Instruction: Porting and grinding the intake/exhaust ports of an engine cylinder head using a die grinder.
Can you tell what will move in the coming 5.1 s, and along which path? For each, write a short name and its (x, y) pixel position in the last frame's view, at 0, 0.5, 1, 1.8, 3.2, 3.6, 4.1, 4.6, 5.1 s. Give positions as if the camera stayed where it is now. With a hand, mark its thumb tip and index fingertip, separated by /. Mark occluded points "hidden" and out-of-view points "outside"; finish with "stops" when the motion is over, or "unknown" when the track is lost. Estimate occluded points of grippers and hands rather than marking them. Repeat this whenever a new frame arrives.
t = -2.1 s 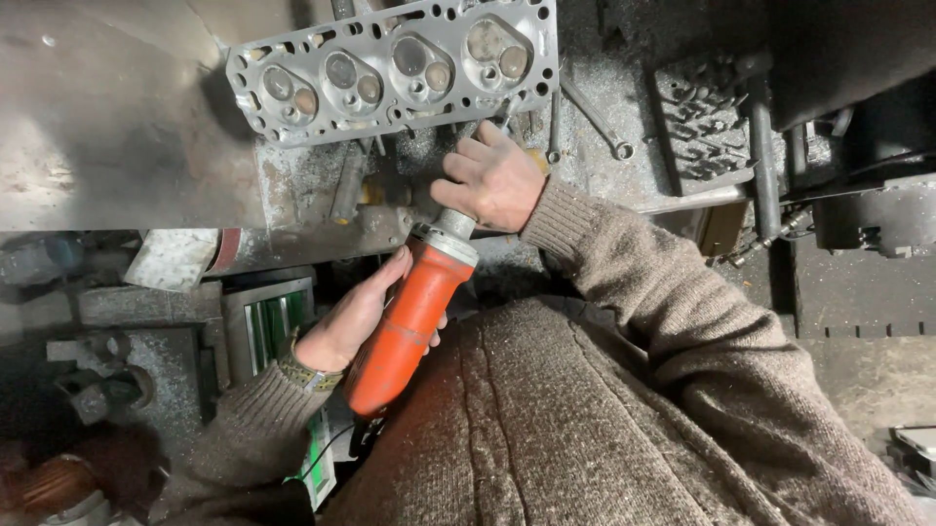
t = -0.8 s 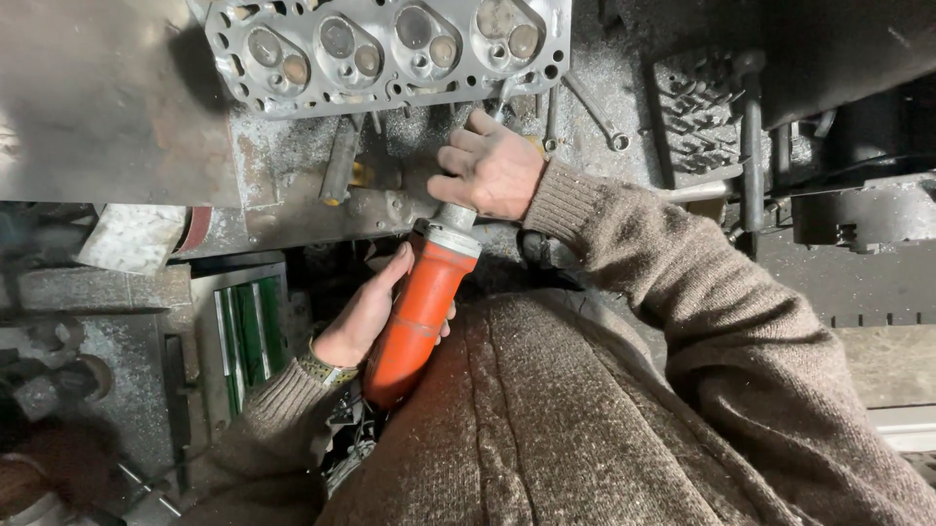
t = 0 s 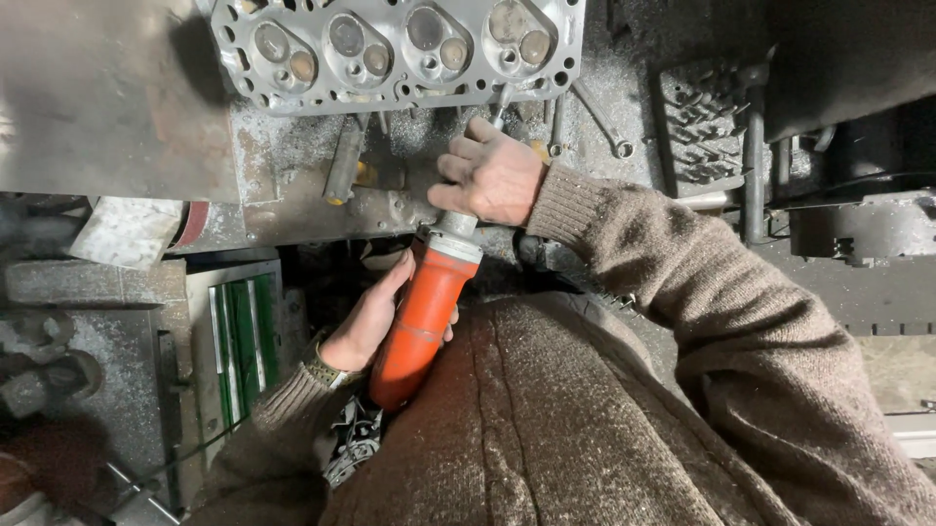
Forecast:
left hand: (403, 248)/(443, 290) (401, 249)/(440, 291) (401, 250)/(443, 292) (398, 244)/(439, 289) (415, 271)/(442, 285) (421, 280)/(446, 303) (411, 288)/(443, 290) (405, 281)/(444, 300) (399, 282)/(437, 301)
right hand: (435, 178)/(450, 188) (436, 180)/(445, 187) (432, 180)/(441, 187) (425, 174)/(446, 180) (427, 196)/(449, 192) (431, 206)/(453, 198) (414, 217)/(436, 203) (409, 218)/(428, 204) (404, 208)/(429, 202)

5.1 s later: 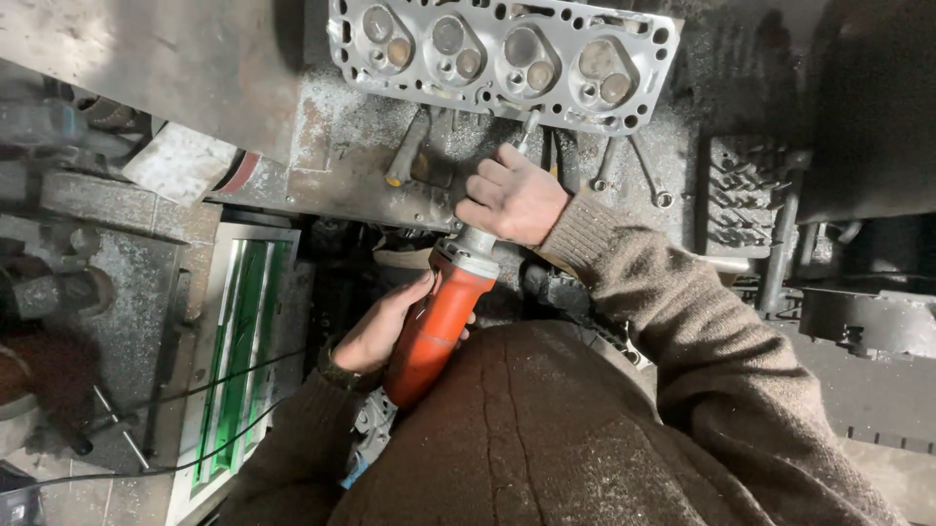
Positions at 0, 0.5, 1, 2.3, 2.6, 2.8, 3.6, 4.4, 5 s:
left hand: (428, 274)/(457, 302) (441, 277)/(468, 280) (436, 261)/(454, 286) (437, 253)/(444, 282) (435, 253)/(444, 282) (438, 253)/(447, 283) (437, 255)/(447, 285) (435, 254)/(444, 283) (438, 253)/(437, 287)
right hand: (457, 204)/(478, 205) (459, 205)/(476, 206) (461, 205)/(476, 202) (466, 190)/(480, 197) stops

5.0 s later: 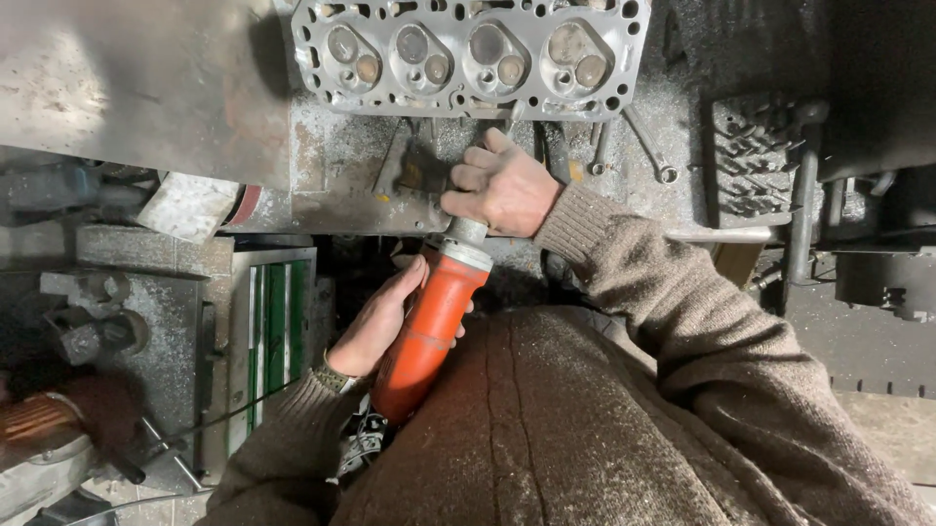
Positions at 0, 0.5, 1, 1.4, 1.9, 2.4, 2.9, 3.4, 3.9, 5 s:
left hand: (422, 259)/(428, 292) (423, 262)/(440, 293) (423, 260)/(436, 293) (422, 258)/(429, 289) (421, 257)/(429, 292) (423, 256)/(430, 291) (425, 257)/(430, 290) (424, 257)/(442, 289) stops

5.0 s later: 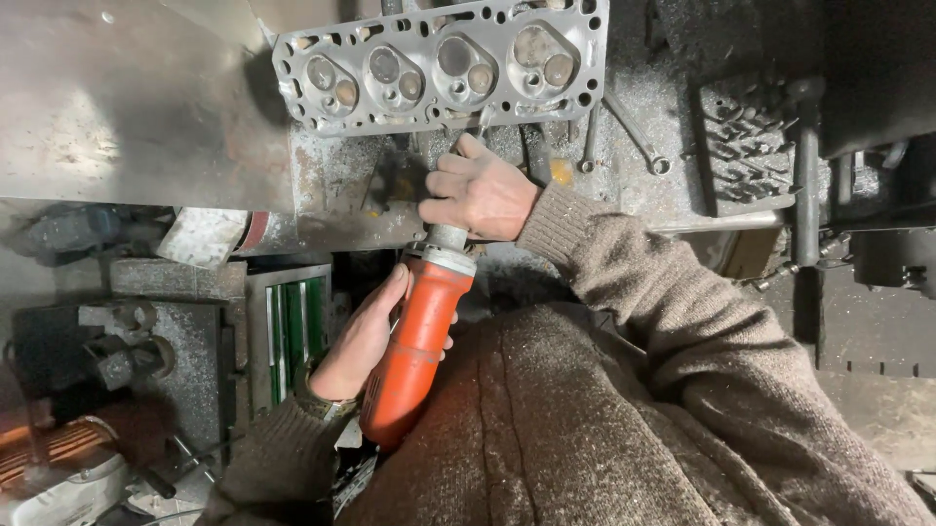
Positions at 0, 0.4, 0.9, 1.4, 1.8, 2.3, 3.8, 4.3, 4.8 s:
orange die grinder: (434, 291) (440, 285) (444, 296) (447, 292) (444, 303) (402, 350) (375, 313) (366, 312) (365, 305)
left hand: (406, 260)/(424, 298) (411, 263)/(434, 297) (414, 274)/(434, 308) (418, 264)/(440, 300) (427, 293)/(452, 315) (372, 342)/(408, 335) (334, 299)/(384, 313) (319, 293)/(376, 315) (327, 294)/(374, 308)
right hand: (417, 201)/(437, 206) (429, 196)/(442, 203) (423, 212)/(444, 212) (429, 210)/(446, 209) (431, 231)/(448, 215) (373, 293)/(382, 265) (356, 240)/(354, 232) (348, 231)/(337, 233) (346, 231)/(335, 229)

